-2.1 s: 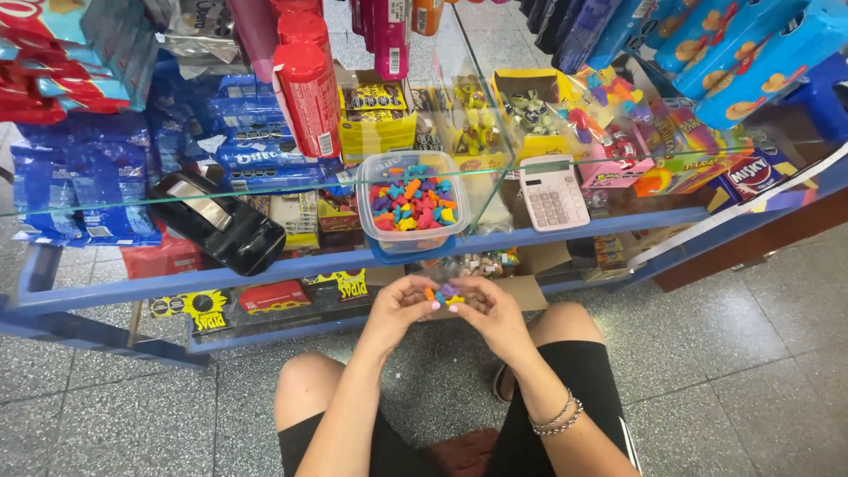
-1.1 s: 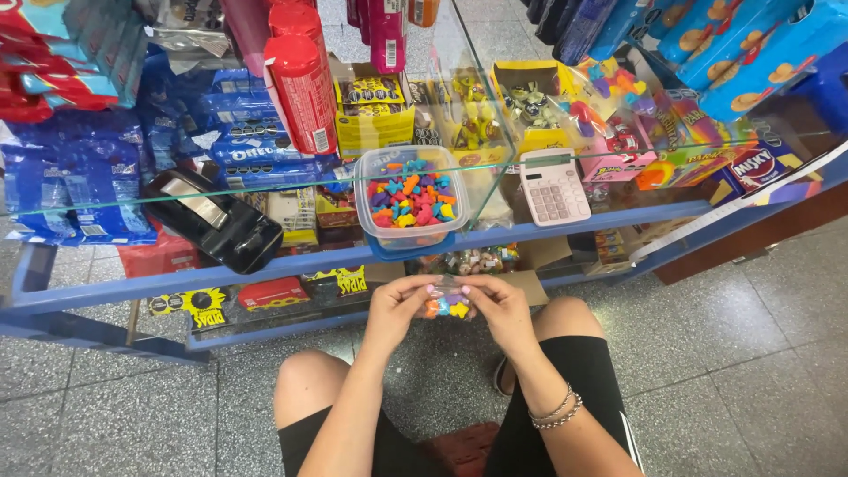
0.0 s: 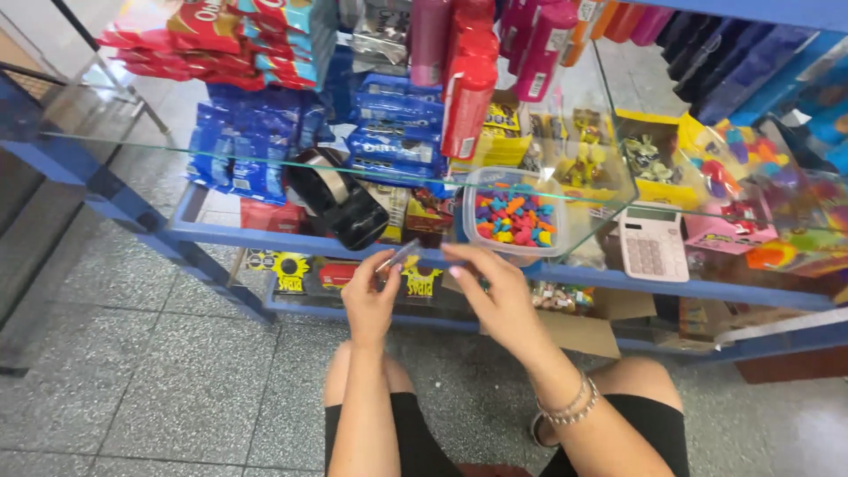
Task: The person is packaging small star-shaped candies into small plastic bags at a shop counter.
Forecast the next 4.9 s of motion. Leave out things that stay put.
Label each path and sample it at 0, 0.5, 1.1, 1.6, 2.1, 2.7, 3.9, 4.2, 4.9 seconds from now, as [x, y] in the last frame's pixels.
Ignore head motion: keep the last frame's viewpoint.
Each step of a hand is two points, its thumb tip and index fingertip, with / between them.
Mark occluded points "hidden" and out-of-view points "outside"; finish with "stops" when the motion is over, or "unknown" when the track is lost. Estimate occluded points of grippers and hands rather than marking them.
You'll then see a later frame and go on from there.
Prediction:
small clear plastic candy bag: [396, 258] [393, 255] [392, 256] [390, 254] [418, 268] [444, 271] [447, 276] [469, 283] [840, 166]
left hand: [400, 267]/[395, 252] [394, 262]/[387, 243] [396, 261]/[389, 241] [397, 261]/[389, 241] [417, 276]/[406, 254] [439, 279]/[432, 260] [441, 276]/[438, 264] [459, 286]/[456, 269] [497, 310]/[494, 286]
right hand: [456, 268]/[443, 247] [347, 203]/[358, 212] [366, 219]/[378, 228] [377, 220]/[385, 222] [443, 278]/[443, 257] [453, 286]/[470, 257] [466, 284]/[474, 265] [460, 300]/[473, 277] [830, 217]/outside

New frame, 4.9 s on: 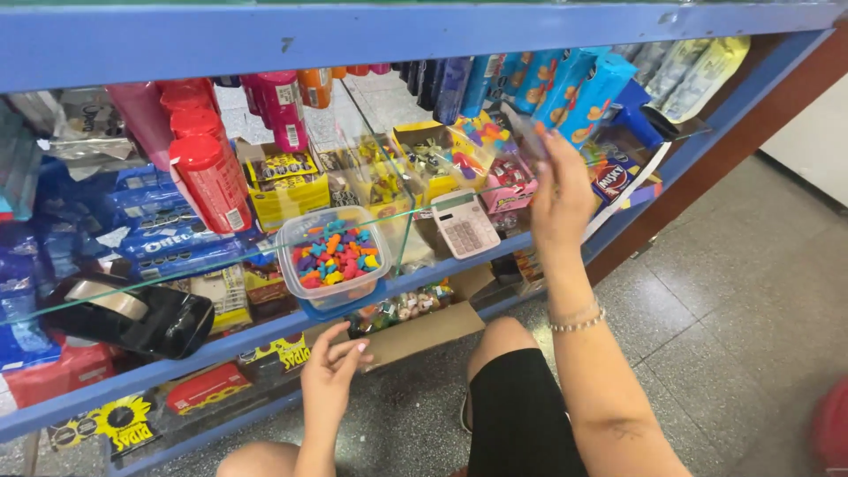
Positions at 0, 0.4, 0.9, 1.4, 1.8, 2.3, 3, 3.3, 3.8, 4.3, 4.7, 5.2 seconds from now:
small clear plastic candy bag: hidden hidden hidden [429, 295] [423, 349] [415, 358] [414, 356] [416, 347] [414, 347] [415, 348] [412, 362] [415, 362]
left hand: [360, 347]/[350, 325] [351, 342]/[352, 331] [409, 328]/[412, 308] [418, 296]/[408, 262] [414, 340]/[416, 332] [403, 360]/[404, 360] [399, 354]/[402, 348] [401, 354]/[399, 348] [397, 353]/[396, 346] [409, 350]/[407, 339] [406, 351]/[405, 349] [418, 359]/[418, 357]
right hand: [537, 171]/[537, 144] [492, 234]/[483, 218] [412, 263]/[412, 260] [433, 315]/[428, 307] [431, 338]/[432, 330] [425, 346]/[423, 352] [428, 341]/[426, 341] [428, 340]/[426, 338] [429, 339]/[429, 338] [422, 345]/[423, 344] [415, 361]/[418, 356] [410, 371]/[419, 367]

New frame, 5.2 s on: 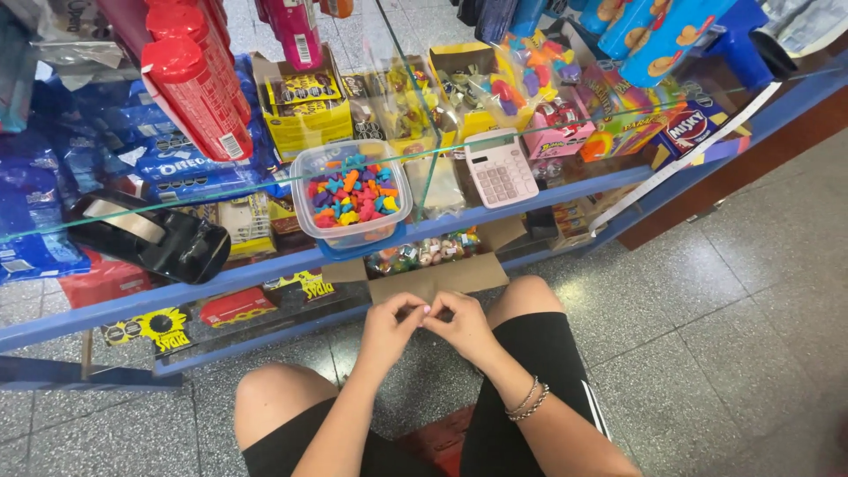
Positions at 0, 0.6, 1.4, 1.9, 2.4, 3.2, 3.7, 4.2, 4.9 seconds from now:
small clear plastic candy bag: [427, 313] [431, 302] [423, 329] [437, 374] [454, 448] [445, 461] [439, 437] [426, 420] [392, 343]
left hand: [429, 311]/[429, 308] [421, 312]/[418, 314] [420, 319]/[433, 302] [428, 352]/[425, 365] [428, 426]/[439, 436] [413, 465]/[431, 457] [401, 426]/[409, 431] [403, 426]/[406, 419] [418, 383]/[439, 323]
right hand: [421, 322]/[431, 318] [447, 300]/[452, 297] [420, 331]/[425, 329] [441, 350]/[434, 367] [452, 393]/[456, 428] [479, 432]/[465, 463] [447, 386]/[447, 408] [436, 383]/[432, 399] [401, 353]/[398, 362]

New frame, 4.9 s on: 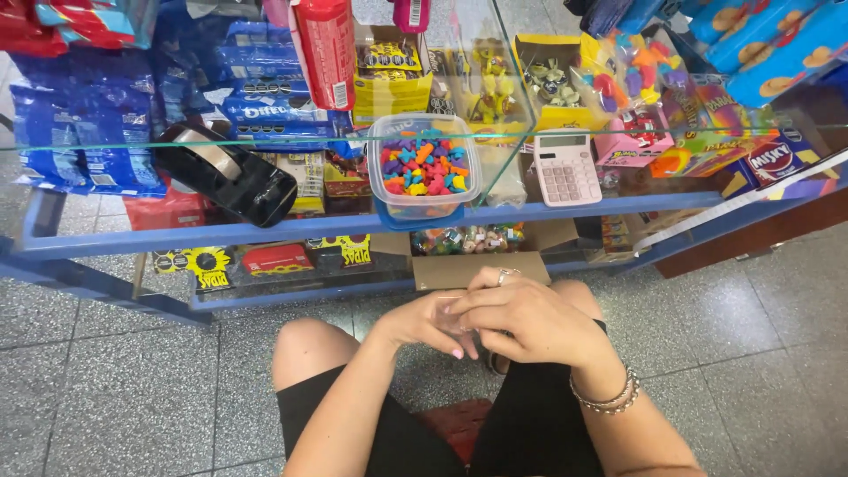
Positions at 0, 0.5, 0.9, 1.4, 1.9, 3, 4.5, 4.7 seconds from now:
small clear plastic candy bag: [450, 315] [433, 277] [389, 233] stops
left hand: [463, 360]/[493, 306] [455, 294]/[456, 261] [416, 235]/[396, 209] [419, 235]/[401, 211] [417, 236]/[399, 213] [408, 237]/[397, 210] stops
right hand: [470, 325]/[462, 333] [495, 235]/[464, 229] [436, 152]/[441, 144] [431, 158]/[433, 150] [398, 215]/[392, 215] [404, 220]/[399, 207] [435, 156]/[429, 154] [437, 169]/[420, 165]

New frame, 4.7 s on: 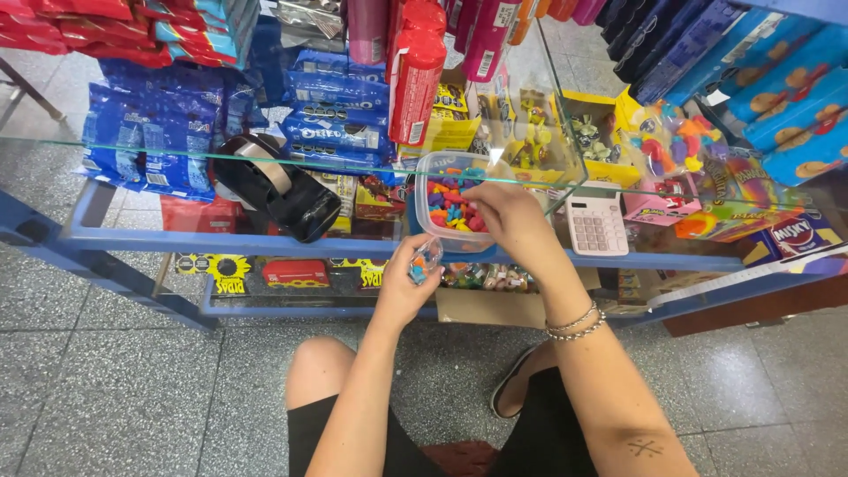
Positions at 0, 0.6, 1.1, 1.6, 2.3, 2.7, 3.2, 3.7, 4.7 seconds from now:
left hand: [442, 269]/[435, 237] [442, 267]/[434, 236] [441, 269]/[433, 235] [449, 283]/[441, 239] stops
right hand: [479, 205]/[462, 198] [442, 242]/[430, 242] [500, 201]/[484, 196] [494, 218]/[482, 217] [452, 243]/[431, 237] [500, 187]/[493, 187] [451, 190]/[451, 196] [439, 196]/[440, 192] [446, 241]/[448, 236]

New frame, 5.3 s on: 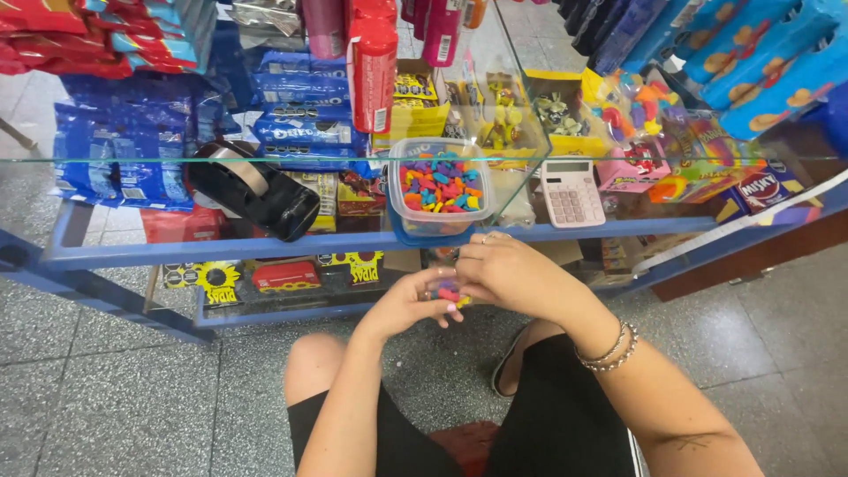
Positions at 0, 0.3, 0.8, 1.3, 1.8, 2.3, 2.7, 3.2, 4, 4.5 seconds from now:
small clear plastic candy bag: [448, 290] [459, 305] [465, 303] [463, 291] [471, 294] [471, 301] [468, 296] [474, 302] stops
left hand: [456, 311]/[465, 275] [461, 320]/[472, 299] [464, 320]/[477, 298] [467, 309]/[470, 273] [472, 299]/[476, 277] [467, 293]/[475, 285] [462, 289]/[471, 286] [464, 285]/[471, 280] [456, 291]/[466, 280] [465, 293]/[475, 284]
right hand: [461, 292]/[469, 283] [481, 295]/[484, 288] [493, 292]/[497, 277] [469, 304]/[474, 282] [484, 287]/[479, 281] [494, 280]/[484, 281] [491, 286]/[498, 260] [491, 285]/[492, 271] [494, 293]/[492, 282] [498, 294]/[490, 301]

